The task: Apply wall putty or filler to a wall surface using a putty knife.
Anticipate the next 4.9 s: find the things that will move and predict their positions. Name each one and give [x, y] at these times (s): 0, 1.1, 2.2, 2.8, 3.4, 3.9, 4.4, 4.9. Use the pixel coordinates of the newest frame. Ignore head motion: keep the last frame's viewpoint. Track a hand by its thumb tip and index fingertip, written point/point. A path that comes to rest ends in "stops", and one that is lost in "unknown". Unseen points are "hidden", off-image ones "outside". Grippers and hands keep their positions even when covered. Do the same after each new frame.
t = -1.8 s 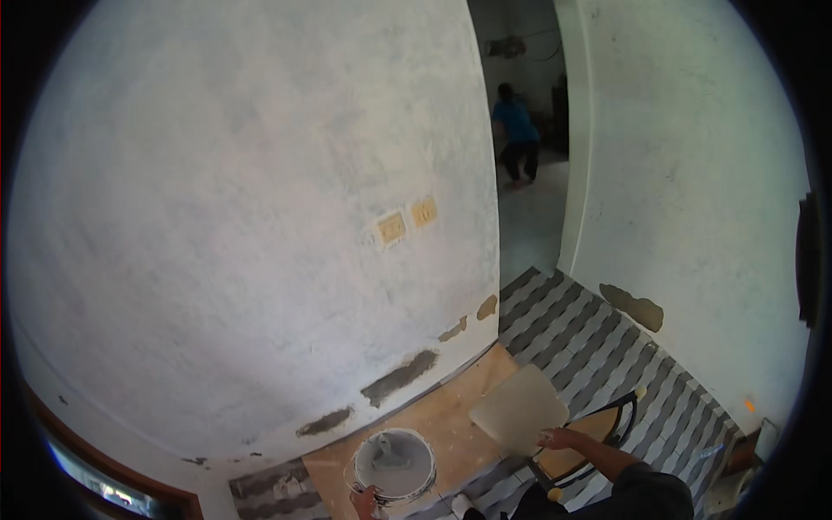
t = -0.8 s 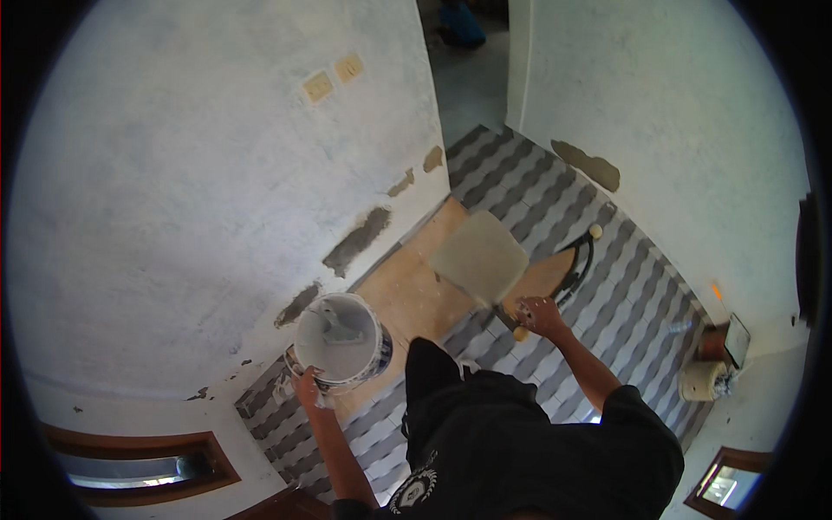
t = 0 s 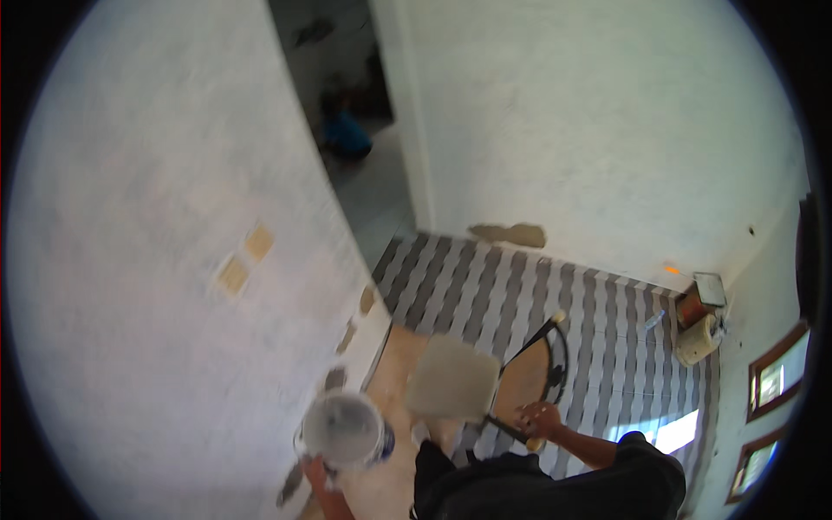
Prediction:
paint bucket with wire handle: [346, 430] [315, 369] [344, 260] [328, 214] [297, 185] [278, 165] [263, 188] [268, 199]
wide paint brush: [341, 419] [310, 353] [347, 244] [332, 202] [290, 178] [268, 166] [255, 192] [251, 214]
black-framed chair with beige seat: [487, 386] [492, 363] [492, 363] [492, 363] [492, 363] hidden hidden hidden
left hand: [324, 459]/[324, 461] [288, 386]/[279, 385] [315, 267]/[313, 264] [293, 220]/[290, 217] [263, 205]/[256, 209] [251, 180]/[244, 187] [237, 212]/[229, 216] [239, 226]/[237, 236]
right hand: [516, 423]/[519, 415] [537, 362]/[542, 350] [543, 339]/[561, 334] [527, 339]/[554, 352] [427, 205]/[427, 203] [281, 160]/[280, 163] [274, 185]/[274, 185] [251, 214]/[250, 217]

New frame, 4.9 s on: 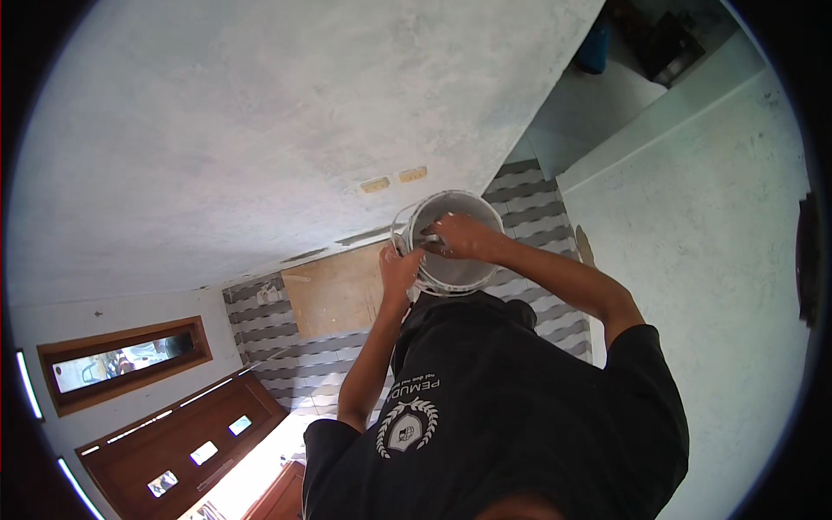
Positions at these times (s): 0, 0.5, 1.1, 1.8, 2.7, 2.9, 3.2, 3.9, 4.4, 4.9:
paint bucket with wire handle: [454, 247] [452, 239] [463, 243] [459, 236] [465, 234] [466, 238] stops
wide paint brush: [433, 240] [462, 224] [501, 241] [493, 238] [519, 256] [517, 263] [526, 251] [521, 259] [534, 253] [535, 254]
left hand: [415, 252]/[409, 251] [409, 248]/[399, 252] [416, 252]/[399, 256] [412, 247]/[398, 250] [412, 238]/[401, 237] stops
right hand: [432, 249]/[432, 235] [470, 219]/[474, 222] [518, 239]/[514, 229] [502, 245]/[498, 230] [535, 262]/[530, 248] [534, 265]/[528, 252] [557, 247]/[546, 239] [542, 258]/[533, 244] [560, 253]/[547, 245] [565, 250]/[552, 244]

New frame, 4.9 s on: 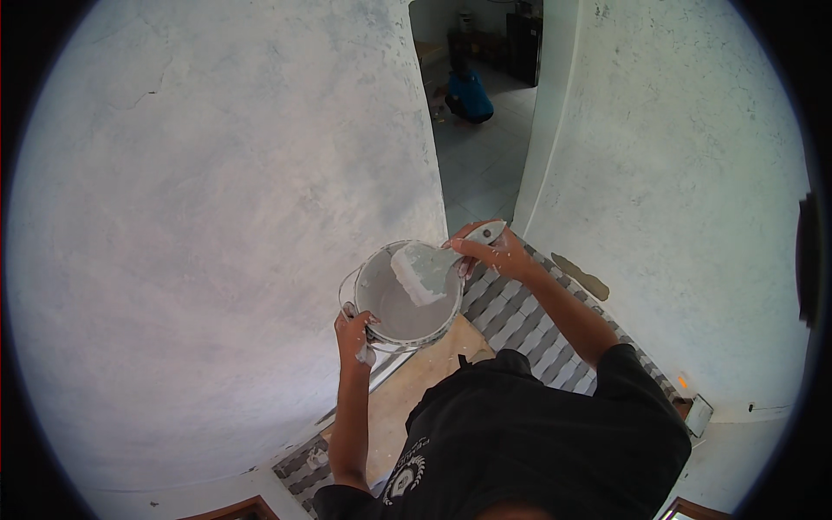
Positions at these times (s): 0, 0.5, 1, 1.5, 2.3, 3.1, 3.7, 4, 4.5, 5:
wide paint brush: [442, 261] [441, 195] outside [388, 21] [400, 55] [406, 67] outside [405, 52] outside outside
right hand: [459, 243]/[451, 248] [471, 170]/[453, 175] outside [413, 22]/[408, 21] [420, 55]/[411, 51] [426, 70]/[419, 65] outside [427, 52]/[418, 47] outside [408, 21]/outside

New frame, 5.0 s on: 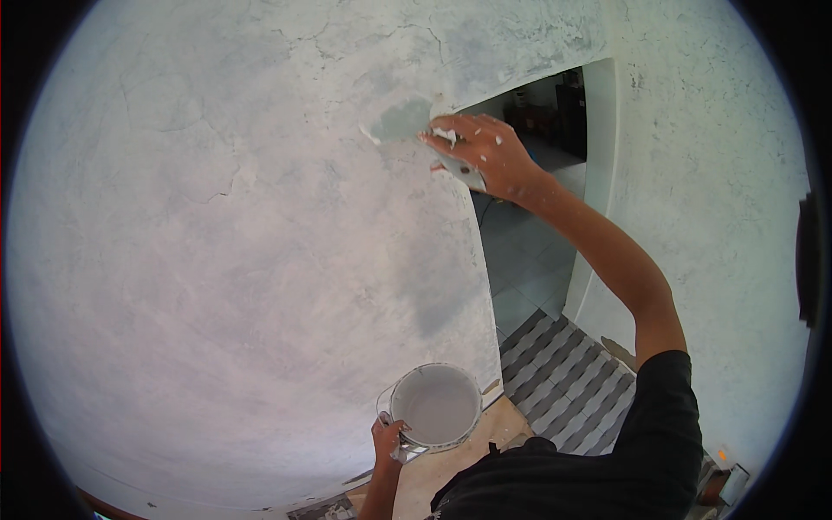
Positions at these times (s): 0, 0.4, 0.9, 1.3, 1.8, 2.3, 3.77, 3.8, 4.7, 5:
wide paint brush: [417, 134] [429, 166] [398, 61] [375, 57] [436, 192] [423, 126] [488, 201] [490, 205] [490, 264] [488, 244]
right hand: [443, 163]/[428, 137] [461, 180]/[431, 162] [417, 72]/[394, 54] [403, 79]/[376, 56] [471, 211]/[446, 198] [442, 130]/[426, 118] [501, 204]/[494, 196] [502, 208]/[495, 199] [495, 270]/[493, 262] [494, 257]/[493, 247]

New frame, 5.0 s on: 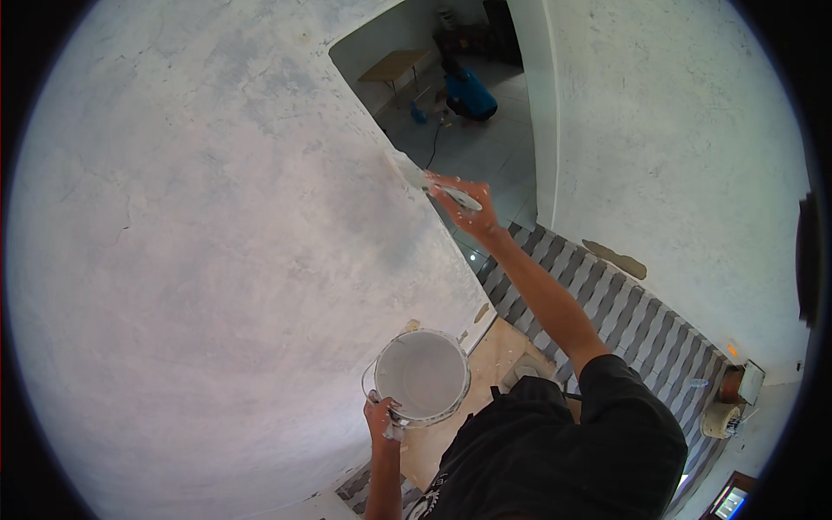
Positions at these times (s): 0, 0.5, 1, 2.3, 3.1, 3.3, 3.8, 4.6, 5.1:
wide paint brush: [426, 182] [440, 203] [443, 211] [419, 368] [440, 355] [446, 346] [450, 349] [442, 332] [293, 120]
left hand: [392, 400]/[380, 402] [389, 400]/[379, 402] [389, 401]/[379, 402] [400, 400]/[393, 390] [399, 395]/[393, 396] [398, 392]/[391, 396] [387, 392]/[379, 394] stops
right hand: [438, 194]/[433, 183] [448, 208]/[442, 198] [445, 218]/[440, 208] [412, 371]/[415, 365] [450, 350]/[449, 343] [458, 338]/[456, 332] [468, 336]/[464, 333] [467, 313]/[457, 310] [321, 103]/[311, 99]

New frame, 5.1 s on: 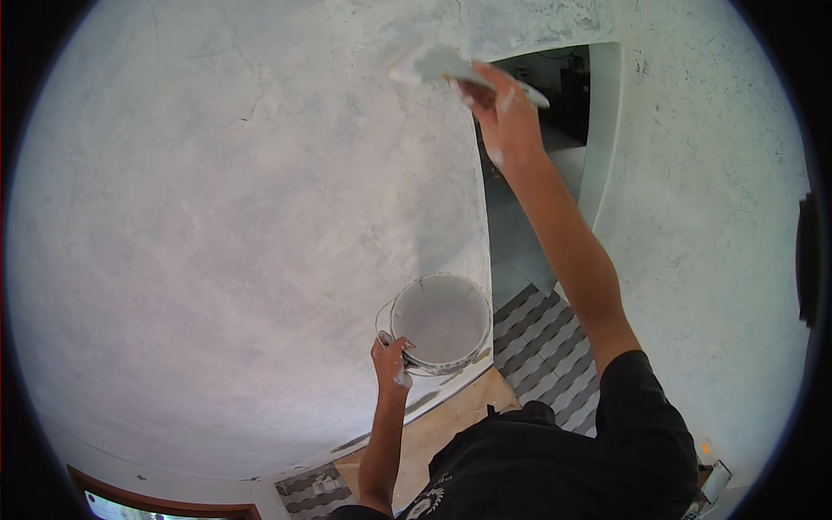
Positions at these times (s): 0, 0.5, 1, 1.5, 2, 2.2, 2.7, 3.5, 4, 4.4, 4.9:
wide paint brush: [459, 73] [458, 49] [459, 89] outside [474, 70] outside outside [453, 81] [451, 52] outside [469, 127]
right hand: [482, 70]/[471, 69] [473, 43]/[475, 44] [469, 83]/[468, 87] outside [482, 64]/[484, 62] outside [443, 10]/outside [475, 98]/[453, 79] [466, 58]/[449, 49] outside [489, 142]/[468, 124]

